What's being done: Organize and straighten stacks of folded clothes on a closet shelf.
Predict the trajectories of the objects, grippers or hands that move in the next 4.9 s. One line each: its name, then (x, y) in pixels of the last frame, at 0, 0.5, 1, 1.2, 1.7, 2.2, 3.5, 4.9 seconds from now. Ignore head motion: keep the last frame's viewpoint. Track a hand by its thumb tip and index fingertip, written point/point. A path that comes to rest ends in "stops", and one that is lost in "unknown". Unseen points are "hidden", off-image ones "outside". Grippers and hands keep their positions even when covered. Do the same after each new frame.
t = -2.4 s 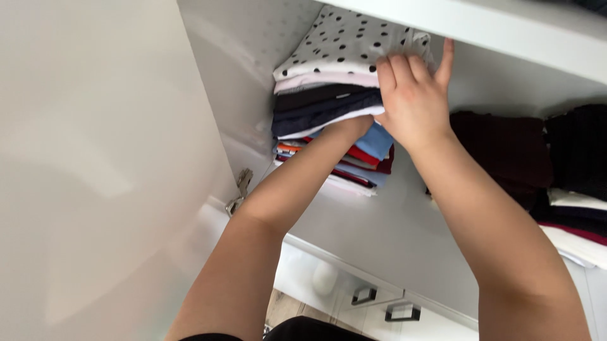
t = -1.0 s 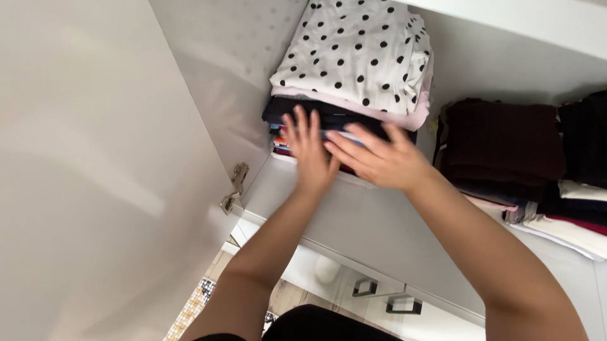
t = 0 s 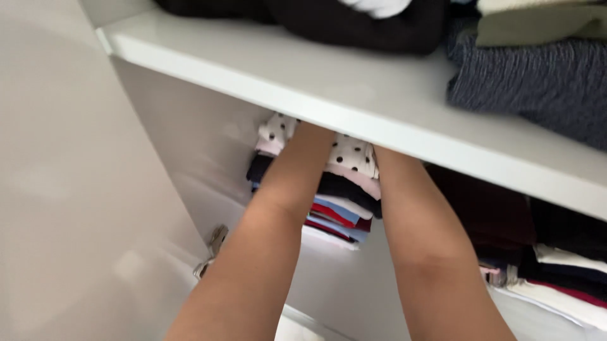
stack of folded clothes with polka-dot top: (337, 175) (340, 157) (318, 163) (317, 144) stops
left hand: (354, 55)/(348, 42) (363, 67)/(354, 41) (385, 139)/(386, 96) (389, 201)/(394, 151) (381, 272)/(373, 232) (389, 260)/(373, 216) (403, 160)/(398, 155) (380, 179)/(381, 174)
right hand: (368, 56)/(376, 44) (384, 133)/(387, 123) (364, 254)/(373, 227) (371, 274)/(385, 248) (411, 262)/(436, 246) (420, 268)/(451, 258) (420, 271)/(426, 257) (412, 279)/(414, 267)

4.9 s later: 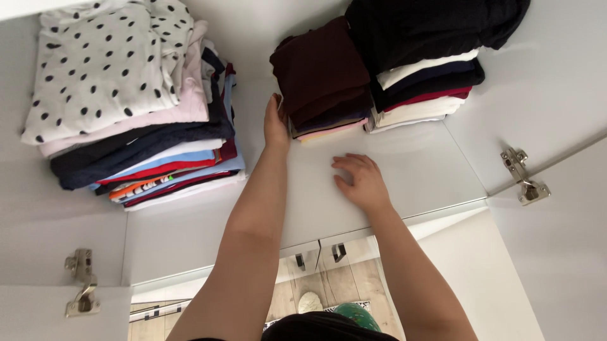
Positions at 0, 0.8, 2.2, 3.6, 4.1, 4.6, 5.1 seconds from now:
folded dark maroon garment: (321, 66) (321, 66) (321, 66) (321, 66) (321, 66) (321, 66) (331, 78)
left hand: (271, 99)/(275, 93) (310, 152)/(309, 164) (302, 157)/(294, 175) (308, 162)/(301, 178) stops
right hand: (337, 178)/(335, 166) (352, 169)/(355, 174) (348, 172)/(362, 188) (351, 173)/(365, 190) (352, 174)/(362, 190) (354, 172)/(364, 187) (342, 77)/(356, 103)

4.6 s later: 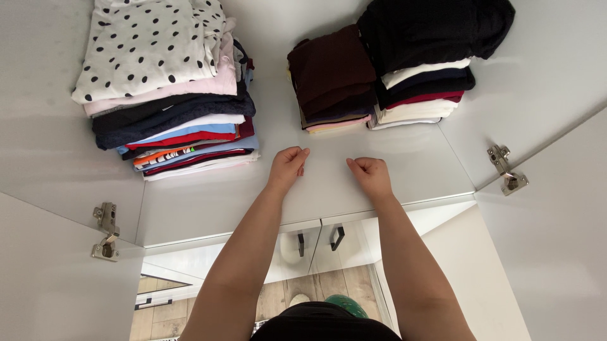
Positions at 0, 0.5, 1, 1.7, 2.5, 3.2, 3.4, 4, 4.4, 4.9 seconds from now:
folded dark maroon garment: (332, 67) (328, 65) (313, 58) hidden hidden hidden hidden outside stops
left hand: (308, 149)/(300, 165) (308, 152)/(300, 169) (285, 127)/(310, 136) outside (222, 50)/(236, 40) outside (304, 78)/(306, 69) (252, 172)/(245, 150) (252, 167)/(245, 146) (251, 166)/(244, 144)
right hand: (349, 160)/(358, 175) (338, 68)/(350, 95) (339, 51)/(338, 56) outside outside (324, 82)/(322, 75) (303, 135)/(301, 131) (275, 175)/(279, 150) (275, 169)/(278, 145) (275, 167)/(278, 145)

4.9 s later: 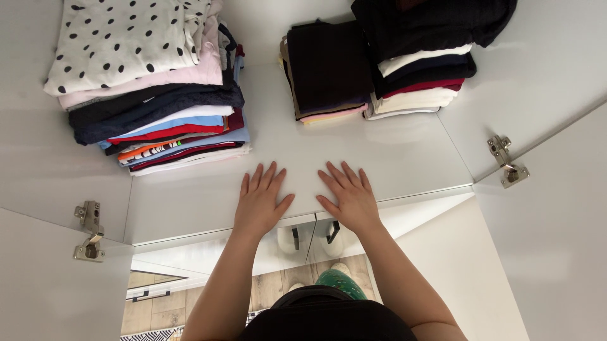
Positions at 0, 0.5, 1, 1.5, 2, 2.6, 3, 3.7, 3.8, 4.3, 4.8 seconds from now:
right hand: (318, 197)/(321, 172) (320, 198)/(322, 173) (320, 197)/(323, 173) (406, 127)/(401, 121) outside/(491, 9) (499, 5)/(488, 8) (475, 21)/(496, 10) (389, 38)/outside (402, 45)/outside (353, 90)/(367, 73) (326, 186)/(338, 160)

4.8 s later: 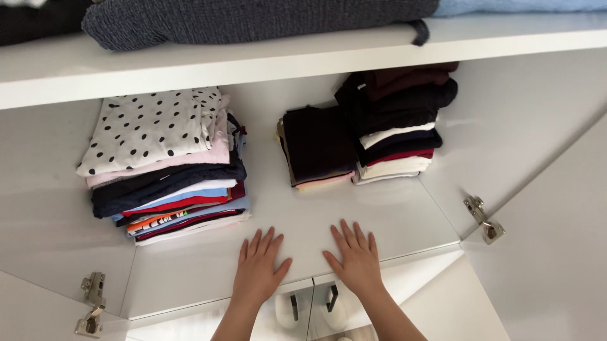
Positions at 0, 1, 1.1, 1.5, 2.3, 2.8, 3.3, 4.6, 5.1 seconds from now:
left hand: (289, 261)/(279, 237) (290, 259)/(281, 233) (290, 258)/(281, 232) (291, 256)/(280, 230) (301, 213)/(275, 193) (288, 160)/(258, 157) (290, 155)/(282, 145) (326, 235)/(325, 207) (262, 233)/(241, 217)
right hand: (325, 253)/(335, 228) (330, 252)/(342, 227) (331, 252)/(343, 227) (332, 249)/(346, 225) (334, 240)/(345, 218) (351, 212)/(348, 206) (349, 211)/(345, 204) (356, 203)/(356, 192) (345, 211)/(350, 191)

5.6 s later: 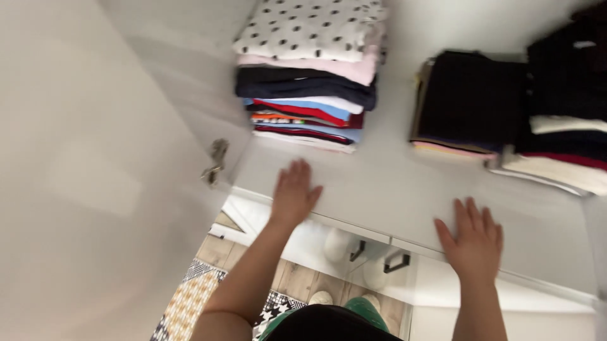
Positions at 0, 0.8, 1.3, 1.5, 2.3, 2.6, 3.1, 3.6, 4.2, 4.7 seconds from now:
stack of folded clothes with polka-dot top: (308, 71) (308, 71) (308, 71) (308, 71) (308, 71) (289, 79) (279, 67) (265, 58) (265, 54) (273, 56)
left hand: (325, 189)/(310, 163) (285, 164)/(253, 149) (281, 168)/(241, 153) (283, 174)/(247, 157) (256, 123)/(258, 111) (244, 110)/(248, 96) (232, 106)/(231, 88) (223, 101)/(220, 90) (216, 101)/(215, 92) (224, 104)/(219, 78)
right hand: (436, 223)/(458, 201) (439, 213)/(462, 195) (438, 215)/(463, 197) (439, 217)/(462, 198) (433, 208)/(445, 195) (374, 144)/(368, 138) (341, 105)/(340, 79) (340, 87)/(331, 80) (336, 98)/(325, 90) (323, 92)/(323, 79)

